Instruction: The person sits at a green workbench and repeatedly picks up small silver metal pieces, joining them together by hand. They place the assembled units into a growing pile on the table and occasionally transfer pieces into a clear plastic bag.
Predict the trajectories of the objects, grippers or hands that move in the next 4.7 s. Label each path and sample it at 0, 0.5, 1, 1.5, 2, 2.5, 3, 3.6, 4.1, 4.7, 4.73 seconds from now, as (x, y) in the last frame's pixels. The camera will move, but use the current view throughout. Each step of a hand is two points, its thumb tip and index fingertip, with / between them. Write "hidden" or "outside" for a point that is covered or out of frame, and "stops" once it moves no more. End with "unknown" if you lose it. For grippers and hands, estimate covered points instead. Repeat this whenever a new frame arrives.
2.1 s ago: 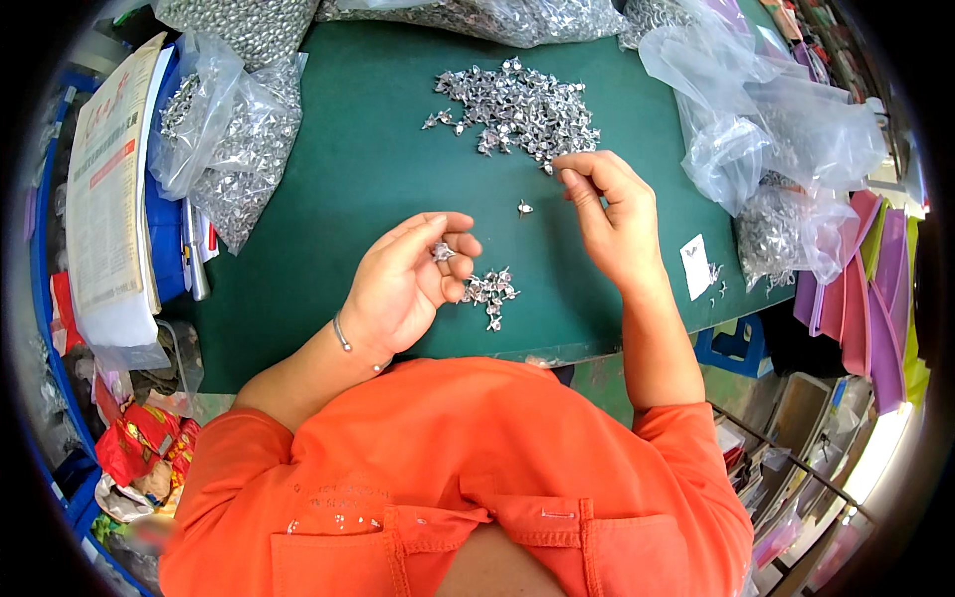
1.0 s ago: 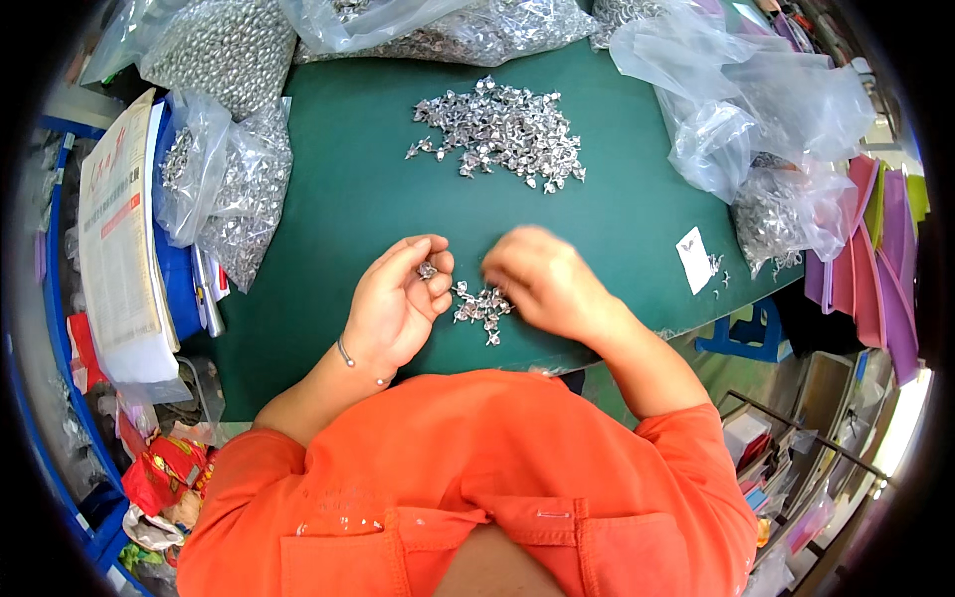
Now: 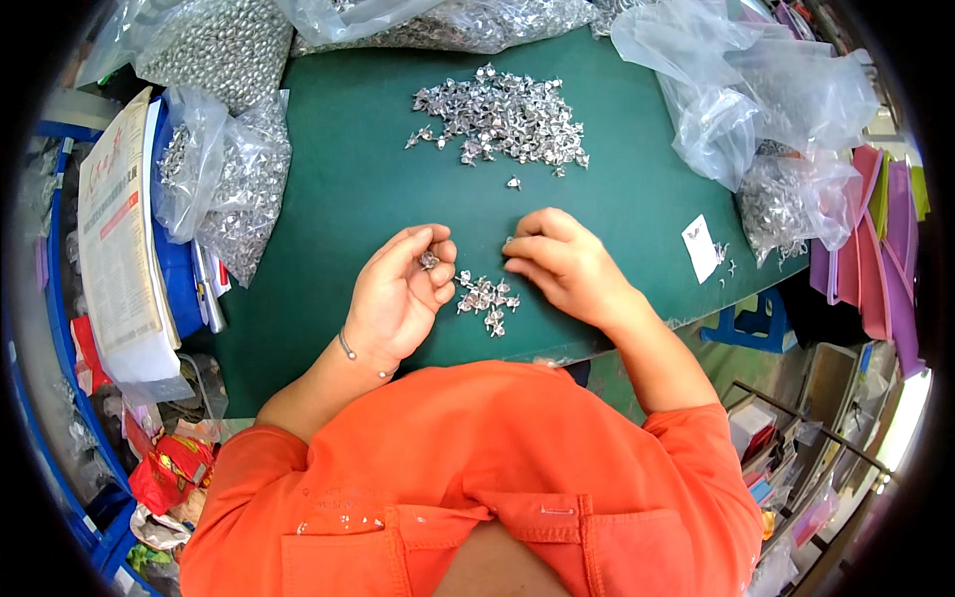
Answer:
small silver metal piece: hidden hidden hidden hidden hidden (501, 187) (505, 222) hidden hidden hidden hidden
right hand: (517, 259)/(514, 252) (509, 251)/(510, 229) (520, 181)/(513, 174) (555, 185)/(544, 173) (492, 177)/(463, 159) (524, 206)/(517, 194) (533, 220)/(521, 215) (512, 205)/(503, 193) (540, 174)/(533, 166) (523, 201)/(512, 192) (526, 206)/(515, 198)

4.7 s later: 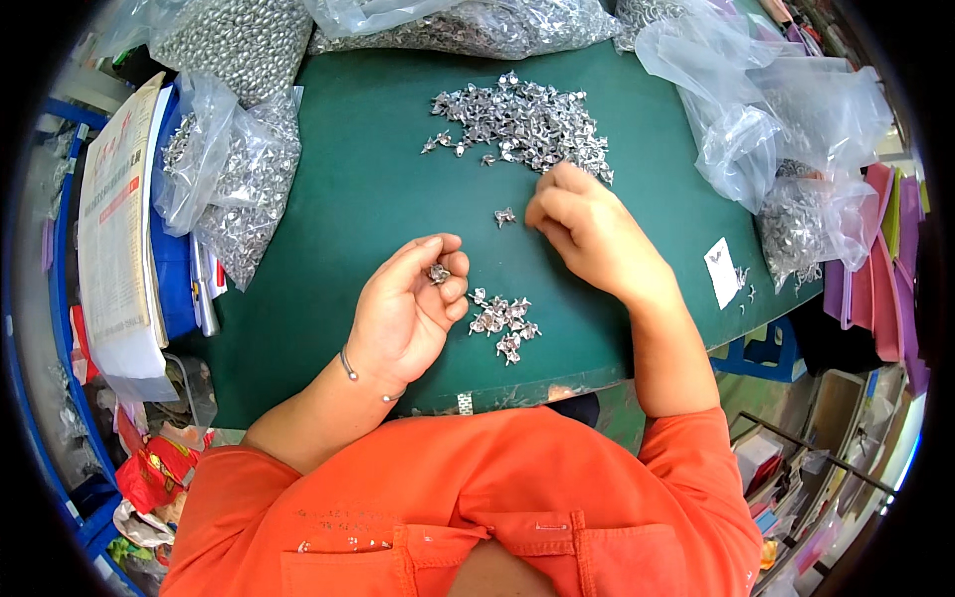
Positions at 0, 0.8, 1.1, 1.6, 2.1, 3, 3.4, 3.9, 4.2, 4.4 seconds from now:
right hand: (546, 224)/(534, 215) (532, 272)/(525, 262) (530, 224)/(520, 209) (566, 185)/(556, 170) (506, 224)/(500, 206) (538, 208)/(532, 200) (518, 225)/(515, 217) (504, 211)/(474, 201) (600, 175)/(589, 158) (561, 206)/(556, 196)

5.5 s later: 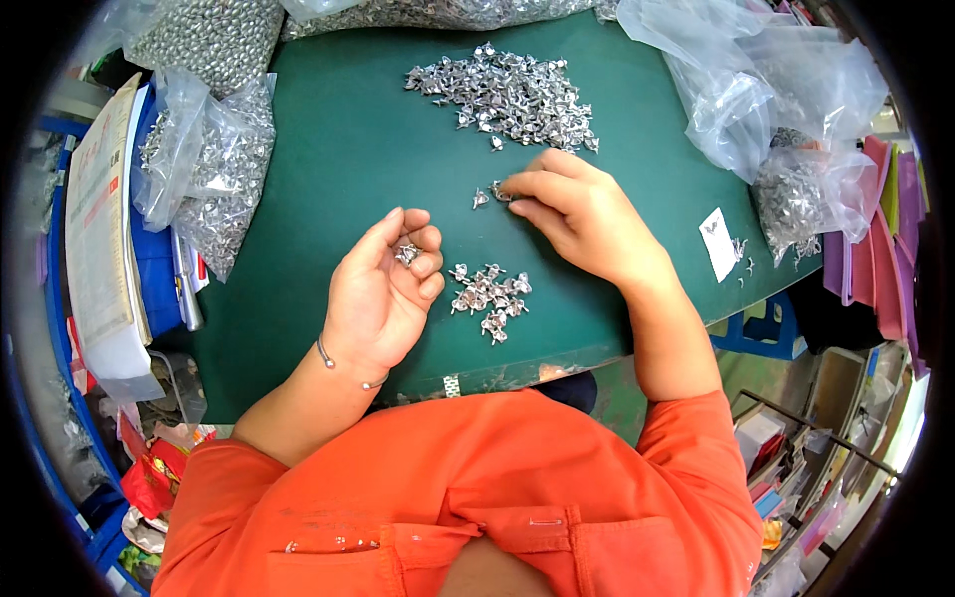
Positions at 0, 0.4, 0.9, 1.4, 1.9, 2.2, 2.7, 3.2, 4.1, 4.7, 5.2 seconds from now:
small silver metal piece: (500, 191) (500, 191) (500, 191) (507, 196) (534, 226) (530, 235) (518, 266) hidden hidden hidden hidden
left hand: (390, 211)/(417, 216) (388, 212)/(415, 214) (388, 210)/(417, 212) (391, 212)/(417, 214) (388, 210)/(414, 214) (388, 211)/(415, 215) (390, 210)/(416, 214) (389, 211)/(417, 214) (408, 217)/(442, 223) (398, 216)/(427, 222) (396, 215)/(425, 219)
right hand: (520, 212)/(517, 198) (530, 211)/(528, 200) (566, 189)/(557, 180) (524, 203)/(524, 190) (558, 200)/(551, 191) (538, 229)/(536, 217) (529, 271)/(525, 255) (549, 216)/(546, 209) (511, 192)/(503, 183) (513, 198)/(504, 188) (515, 188)/(513, 173)

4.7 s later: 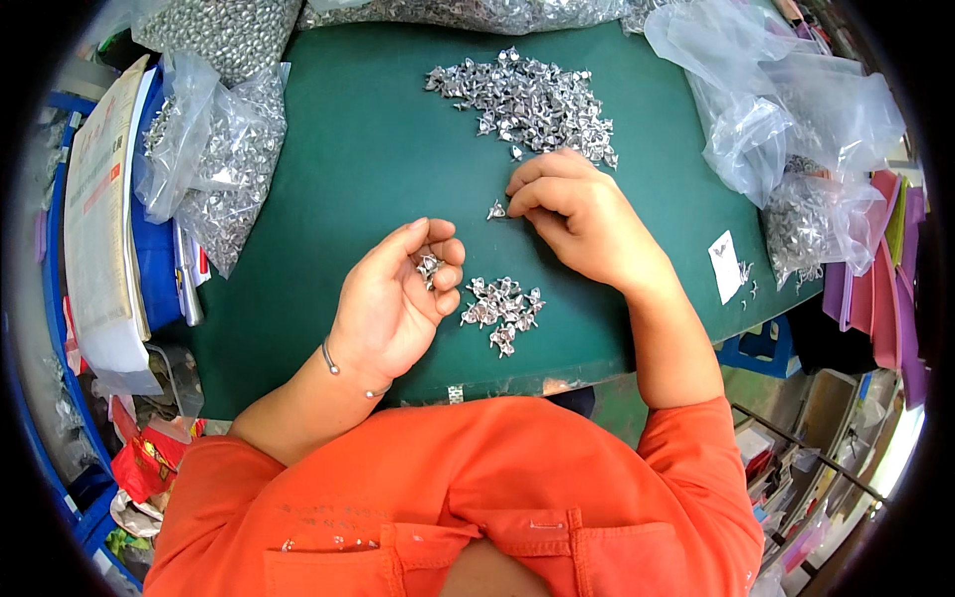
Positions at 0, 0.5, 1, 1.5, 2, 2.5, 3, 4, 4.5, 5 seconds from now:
handful of small silver metal pieces: (428, 269) (426, 266) (447, 273) (429, 261) hidden hidden hidden hidden hidden hidden
left hand: (412, 221)/(443, 229) (410, 220)/(441, 227) (433, 222)/(475, 231) (416, 219)/(446, 224) (263, 140)/(290, 118) (190, 94)/(192, 81) (407, 122)/(406, 94) (494, 193)/(491, 157) (491, 177)/(499, 160) (426, 187)/(442, 162)
right hand: (530, 210)/(522, 200) (533, 200)/(532, 185) (500, 225)/(497, 209) (508, 235)/(505, 222) (575, 181)/(552, 155) (576, 181)/(582, 137) (527, 137)/(496, 119) (511, 192)/(508, 159) (525, 187)/(513, 167) (570, 200)/(551, 177)

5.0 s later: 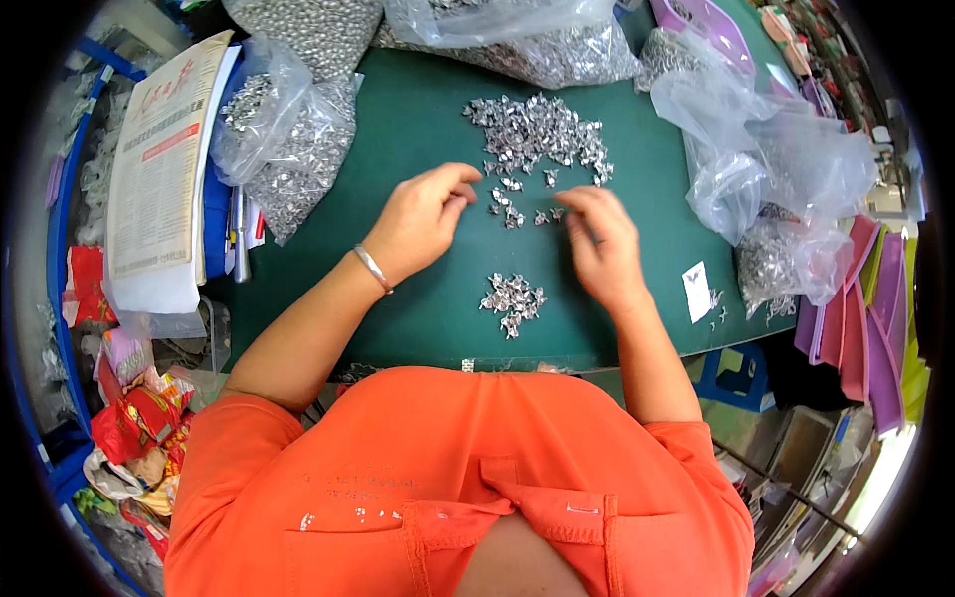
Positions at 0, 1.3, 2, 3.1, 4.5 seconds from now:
small silver metal piece: hidden (511, 235) (509, 235) (506, 238) (540, 245)
small silver metal piece: hidden hidden (480, 232) (484, 245) (507, 237)
left hand: (460, 198)/(475, 180) (482, 226)/(487, 213) (471, 225)/(475, 216) (464, 235)/(470, 229) (485, 220)/(495, 212)
right hand: (571, 222)/(559, 203) (537, 242)/(531, 234) (521, 240)/(514, 229) (525, 235)/(523, 224) (575, 222)/(572, 212)

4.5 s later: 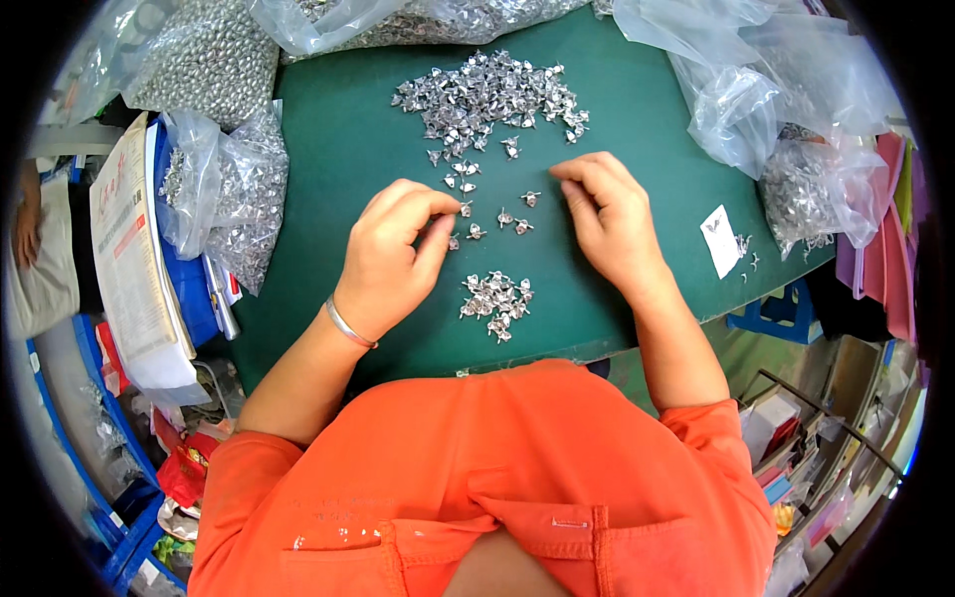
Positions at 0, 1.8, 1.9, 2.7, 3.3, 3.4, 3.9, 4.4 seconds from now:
small silver metal piece: hidden hidden hidden hidden (452, 205) (458, 224) (453, 231) (448, 238)
small silver metal piece: hidden hidden hidden hidden hidden hidden (532, 227) (536, 254)
left hand: (446, 217)/(454, 207) (439, 266)/(443, 260) (428, 258)/(433, 251) (446, 273)/(451, 267) (445, 215)/(448, 201) (446, 210)/(451, 202) (445, 254)/(450, 241) (417, 224)/(420, 215)
right hand: (559, 190)/(552, 179) (523, 258)/(519, 248) (524, 266)/(518, 257) (502, 254)/(490, 244) (515, 194)/(506, 179) (513, 204)/(508, 194) (556, 216)/(546, 209) (535, 240)/(534, 228)

